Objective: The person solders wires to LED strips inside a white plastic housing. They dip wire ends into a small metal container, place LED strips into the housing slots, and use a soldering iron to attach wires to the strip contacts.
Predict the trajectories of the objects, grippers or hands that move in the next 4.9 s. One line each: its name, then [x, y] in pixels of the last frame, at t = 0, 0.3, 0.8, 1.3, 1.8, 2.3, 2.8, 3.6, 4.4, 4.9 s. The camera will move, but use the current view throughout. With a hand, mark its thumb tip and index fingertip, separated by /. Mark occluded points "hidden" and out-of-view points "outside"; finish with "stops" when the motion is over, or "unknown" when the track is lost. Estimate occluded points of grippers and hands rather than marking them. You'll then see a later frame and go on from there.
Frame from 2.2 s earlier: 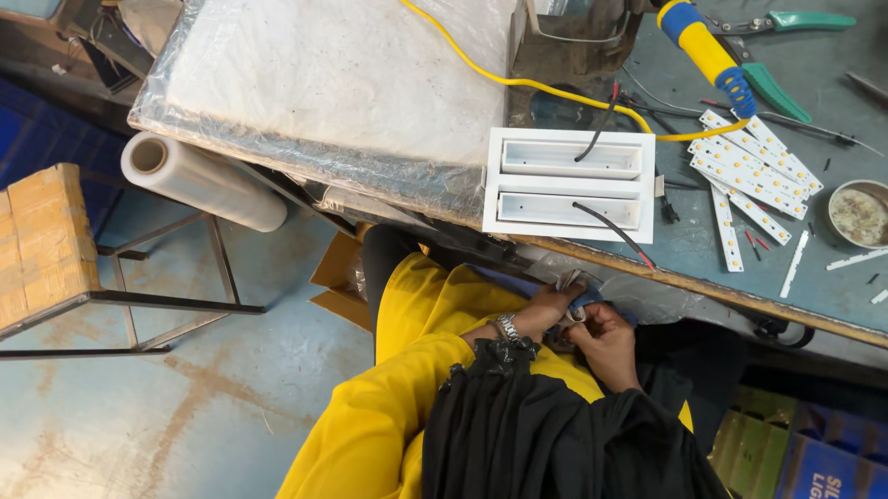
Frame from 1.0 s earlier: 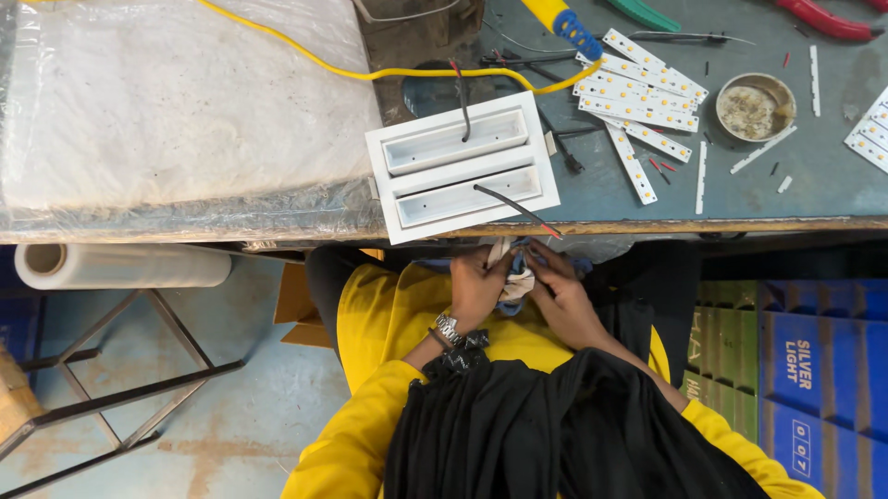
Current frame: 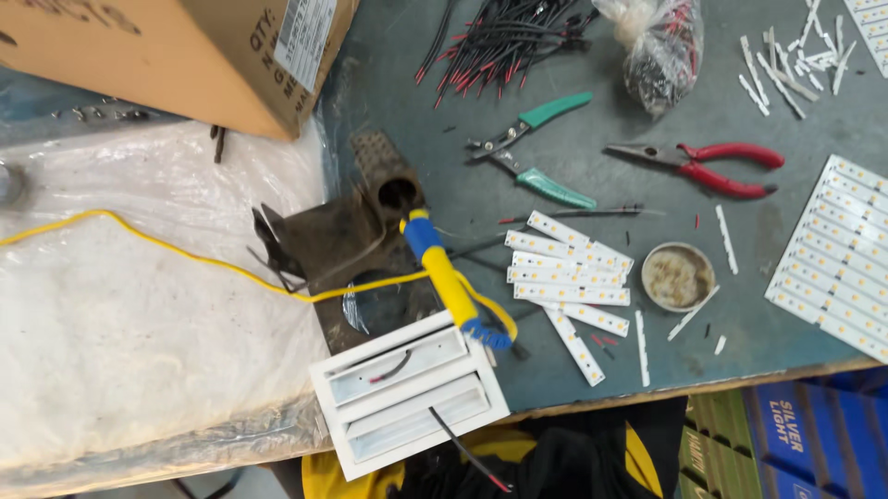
left hand: [328, 453]/[300, 460] outside [234, 409]/[249, 372] [285, 320]/[241, 321] [433, 428]/[381, 433] [429, 388]/[427, 378] [388, 381]/[385, 377] [359, 387]/[332, 374] [358, 373]/[340, 359] [359, 369]/[316, 353]
right hand: [678, 409]/[670, 412] [739, 447]/[730, 435] [656, 339]/[639, 301] [619, 275]/[610, 260] [631, 296]/[618, 279] [548, 375]/[545, 357] [433, 422]/[419, 406] [386, 416]/[380, 400] [387, 413]/[397, 404] [390, 411]/[395, 402]

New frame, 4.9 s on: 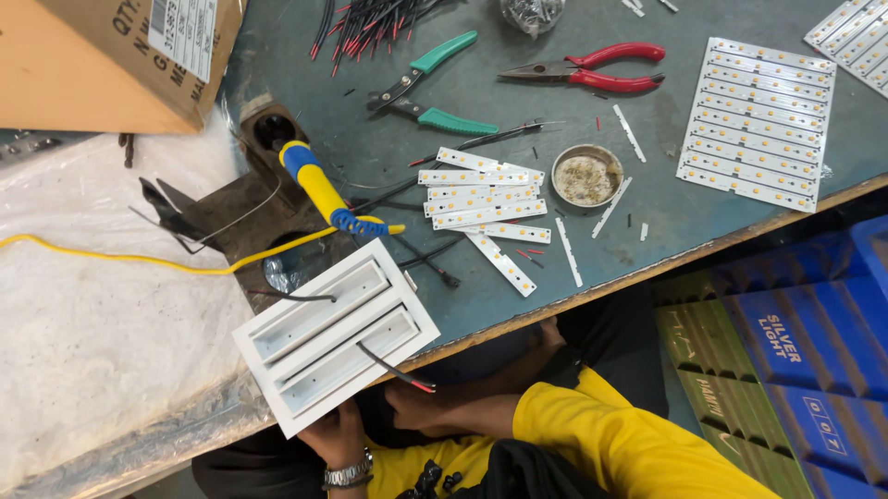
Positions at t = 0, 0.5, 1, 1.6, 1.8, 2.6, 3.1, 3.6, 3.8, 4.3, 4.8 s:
black wire with red tip: [393, 370] [393, 370] [393, 370] [393, 370] [393, 370] [393, 370] [393, 370] [393, 370] [393, 370] [434, 359] [422, 300]
left hand: [341, 380]/[294, 374] [343, 379]/[333, 375] [349, 375]/[337, 368] [357, 371]/[350, 368] [362, 371]/[356, 374] [364, 368]/[361, 376] [405, 386]/[393, 370] [414, 430]/[403, 437] [369, 477]/[370, 458] [441, 368]/[447, 338] [437, 302]/[439, 289]
right hand: [382, 416]/[386, 406] [396, 427]/[396, 413] [387, 426]/[379, 410] [400, 421]/[394, 408] [397, 418]/[390, 407] [401, 419]/[400, 408] [435, 428]/[430, 410] [556, 382]/[554, 373] [517, 404]/[513, 396] [564, 396]/[555, 383] [614, 224]/[642, 159]

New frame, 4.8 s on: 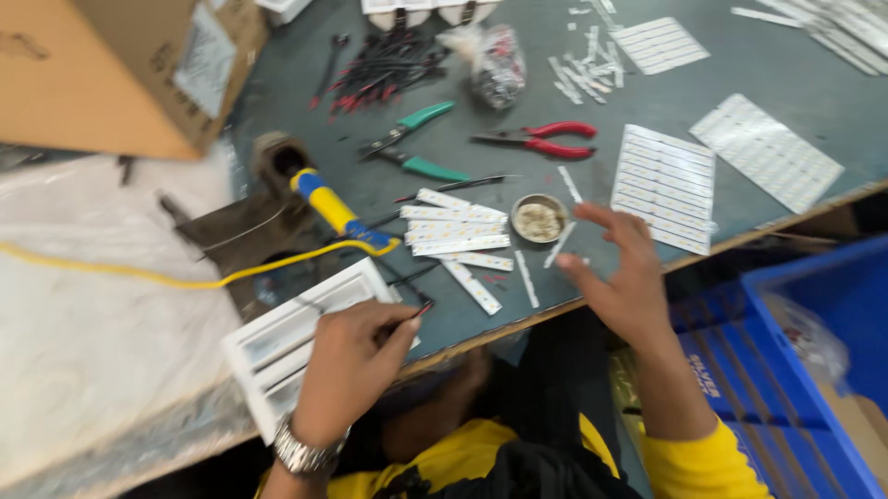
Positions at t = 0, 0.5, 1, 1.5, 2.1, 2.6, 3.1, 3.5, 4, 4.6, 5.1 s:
small round metal container: [538, 219] [539, 224] [539, 224] [544, 252] [544, 254] [545, 254] [549, 251] [472, 302] [473, 339] stops
black wire with red tip: [404, 319] [393, 341] [399, 345] [402, 343] [402, 344] [404, 343] [397, 332] [403, 347] [421, 351] [423, 345] [427, 344]
left hand: [415, 323]/[416, 313] [395, 352]/[400, 346] [399, 356]/[402, 353] [401, 352]/[402, 349] [398, 352]/[401, 349] [402, 352]/[403, 348] [400, 339]/[401, 338] [409, 353]/[407, 351] [424, 353]/[418, 358] [419, 349]/[415, 353] [424, 347]/[422, 351]
right hand: [563, 263]/[583, 212] [528, 259]/[578, 174] [522, 260]/[527, 240] [570, 258]/[580, 234] [543, 233]/[529, 222] [566, 297]/[548, 203] [551, 293]/[585, 185] [472, 346]/[509, 247] [491, 378]/[510, 264] [494, 372]/[513, 263] [496, 370]/[509, 259]

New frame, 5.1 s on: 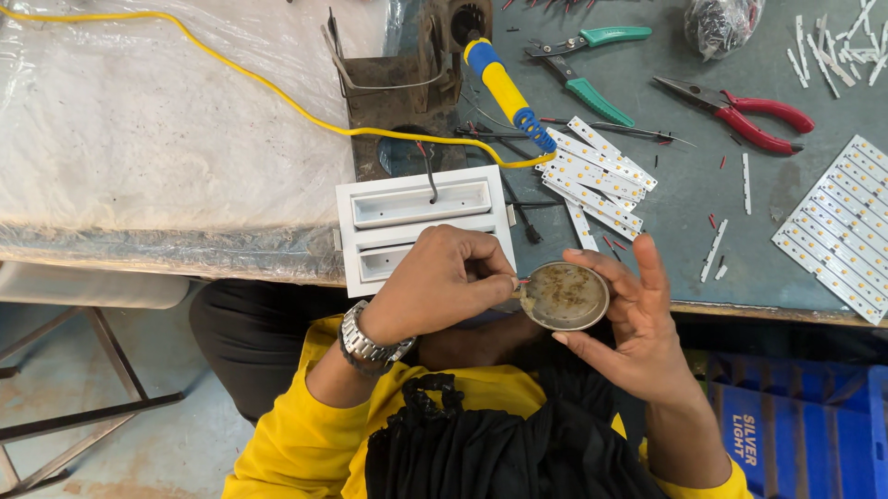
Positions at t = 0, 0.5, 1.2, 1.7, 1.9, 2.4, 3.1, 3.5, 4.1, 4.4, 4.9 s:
small round metal container: [565, 297] [567, 299] [572, 291] [567, 284] [562, 286] [552, 293] stops
black wire with red tip: [518, 281] [516, 283] [515, 274] [517, 273] [519, 271] [518, 269] [514, 269] [513, 268] [511, 265] [514, 260] [506, 266]
left hand: [510, 284]/[504, 287] [511, 283]/[505, 287] [508, 278]/[504, 284] [510, 276]/[502, 279] [517, 279]/[502, 279] [515, 280]/[502, 278] [510, 277]/[498, 278] [509, 276]/[499, 278] [509, 274]/[500, 274] [511, 271]/[505, 266] [503, 278]/[490, 275]
right hand: [565, 337]/[642, 234] [566, 337]/[640, 237] [570, 332]/[656, 231] [562, 328]/[653, 227] [549, 330]/[639, 238] [540, 332]/[622, 255] [536, 333]/[611, 263] [534, 329]/[603, 255] [538, 334]/[628, 238] [542, 329]/[634, 234] [535, 336]/[629, 254]

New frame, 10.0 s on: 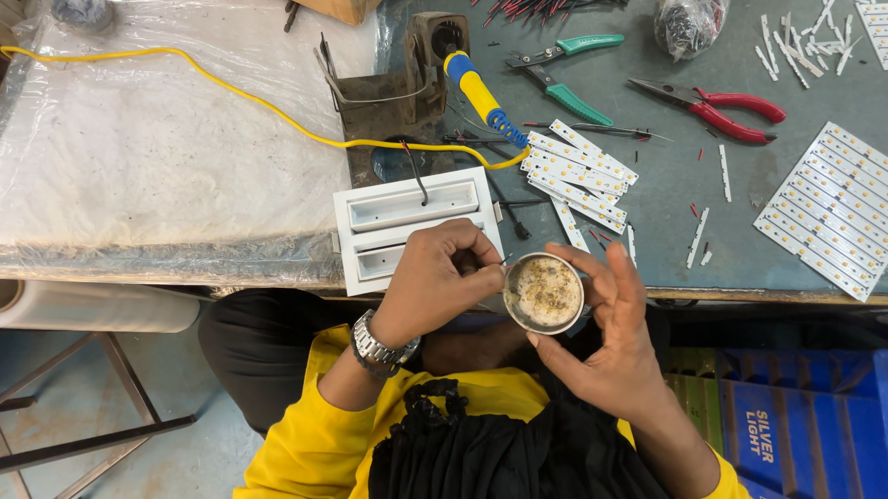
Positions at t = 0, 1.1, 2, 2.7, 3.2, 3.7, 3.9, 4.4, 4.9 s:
small round metal container: [544, 292] [547, 294] hidden [716, 188] stops
white plastic two-slot housing: [420, 230] [420, 230] [428, 214] [445, 210] [413, 222] [423, 186] [423, 203] [411, 217] [413, 224]
black wire with red tip: [502, 263] [504, 269] [474, 229] [478, 254] [460, 263] [454, 227] [462, 241] [420, 226] [399, 231]
left hand: [498, 276]/[488, 271] [501, 278]/[489, 275] [479, 237]/[472, 229] [514, 304]/[508, 294] [494, 319]/[486, 312] [480, 282]/[475, 276] [490, 292]/[487, 284] [418, 248]/[415, 242] [372, 221]/[370, 220]

